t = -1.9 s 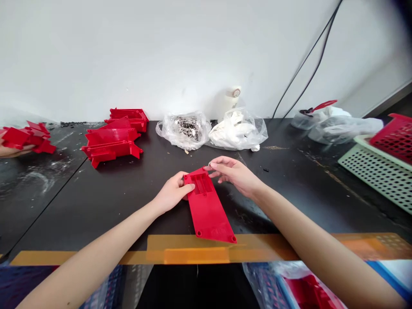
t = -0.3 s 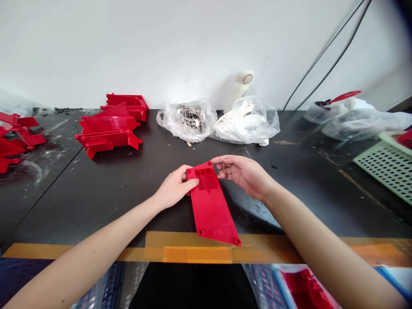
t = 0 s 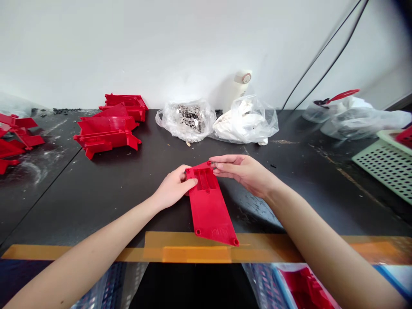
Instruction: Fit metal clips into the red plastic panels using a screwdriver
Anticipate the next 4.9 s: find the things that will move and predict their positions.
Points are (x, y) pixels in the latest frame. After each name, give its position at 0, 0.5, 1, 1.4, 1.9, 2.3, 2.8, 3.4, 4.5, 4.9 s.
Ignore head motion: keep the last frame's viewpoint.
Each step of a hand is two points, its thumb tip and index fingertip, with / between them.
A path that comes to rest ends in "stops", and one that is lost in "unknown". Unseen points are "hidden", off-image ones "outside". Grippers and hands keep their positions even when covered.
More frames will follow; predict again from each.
small metal clip: (212, 166) (205, 169) (204, 171) (204, 170) (204, 170) (203, 170) (200, 171) hidden hidden hidden
right hand: (215, 165)/(210, 160) (210, 166)/(204, 168) (207, 167)/(204, 170) (208, 166)/(207, 170) (207, 167)/(208, 171) (209, 169)/(205, 171) (204, 168)/(204, 168) (213, 130)/(211, 131) (239, 110)/(239, 108) (250, 111)/(253, 111)

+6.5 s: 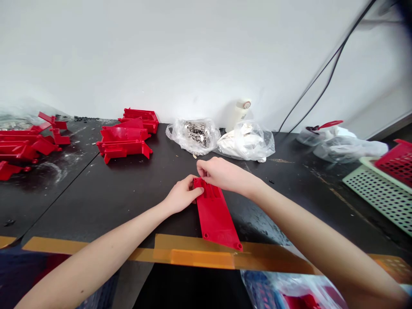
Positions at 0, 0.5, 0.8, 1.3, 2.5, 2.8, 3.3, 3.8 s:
red plastic panel: (216, 215) (216, 216) (216, 215) (215, 211) (209, 225) (209, 227) stops
screwdriver with blue-purple handle: hidden hidden hidden hidden (238, 182) (205, 178) (206, 191) hidden
left hand: (202, 189)/(203, 185) (201, 189)/(202, 185) (201, 189)/(202, 185) (202, 189)/(201, 186) (182, 218)/(176, 220) (178, 220)/(172, 215) (180, 215)/(179, 208) (179, 214)/(178, 209)
right hand: (208, 175)/(204, 177) (208, 176)/(207, 180) (208, 176)/(212, 182) (228, 175)/(232, 177) (245, 150)/(242, 169) (212, 152)/(215, 171) (192, 177)/(204, 201) unknown

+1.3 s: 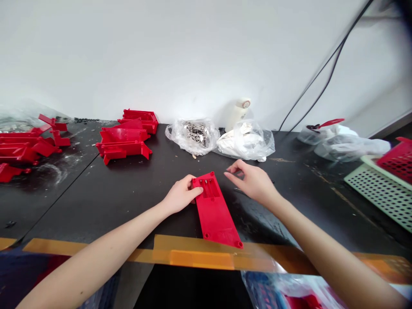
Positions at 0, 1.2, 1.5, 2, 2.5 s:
red plastic panel: (215, 212) (208, 226) (208, 228) stops
screwdriver with blue-purple handle: hidden (235, 185) (196, 181) (200, 190) hidden
left hand: (201, 189)/(201, 186) (181, 219)/(175, 221) (177, 221)/(171, 216) (179, 216)/(178, 209) (178, 215)/(178, 210)
right hand: (227, 175)/(232, 177) (243, 150)/(240, 169) (209, 152)/(212, 172) (190, 178)/(202, 202) unknown

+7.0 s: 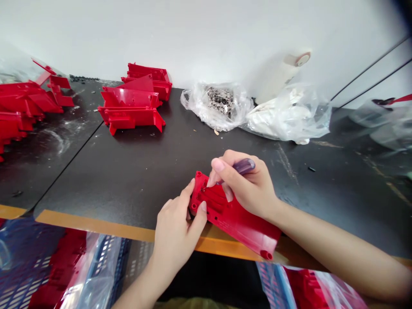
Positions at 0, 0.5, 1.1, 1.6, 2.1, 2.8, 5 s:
red plastic panel: (234, 216) (234, 216) (233, 215) (233, 216) (232, 217) (234, 214) (318, 175)
screwdriver with blue-purple handle: (232, 173) (239, 172) (233, 175) (236, 174) (231, 178) (261, 164) (275, 140)
left hand: (200, 203)/(196, 182) (201, 203)/(196, 182) (200, 203)/(198, 188) (201, 203)/(197, 184) (201, 203)/(196, 185) (196, 201)/(193, 179) (204, 213)/(198, 193)
right hand: (213, 161)/(220, 186) (213, 162)/(229, 183) (199, 173)/(226, 189) (206, 168)/(228, 186) (199, 169)/(224, 190) (246, 135)/(254, 160) (269, 137)/(254, 131)

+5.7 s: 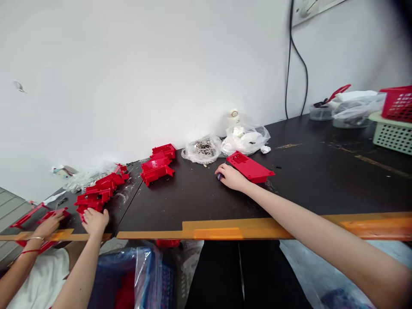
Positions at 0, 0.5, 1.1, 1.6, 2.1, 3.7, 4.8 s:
red plastic panel: (89, 206) (88, 208) (85, 207) (148, 185) (157, 196) (166, 197) (166, 197)
left hand: (107, 207)/(97, 204) (96, 214)/(89, 214) (86, 205)/(81, 203) (128, 178)/(132, 177) (142, 191)/(146, 191) unknown

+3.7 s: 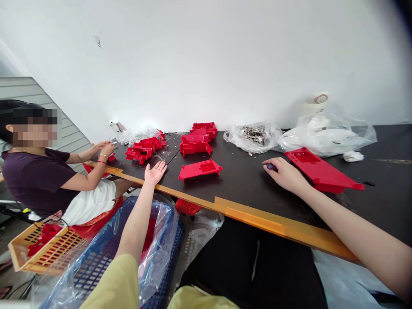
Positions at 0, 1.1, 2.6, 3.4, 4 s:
red plastic panel: (200, 170) (200, 170) (204, 171) (227, 172) (224, 172)
screwdriver with blue-purple handle: (271, 167) (271, 167) (254, 159) (248, 159) (236, 158)
right hand: (265, 167)/(263, 166) (264, 167)/(264, 166) (246, 159)/(255, 165) (237, 161)/(243, 163) (229, 161)/(235, 159)

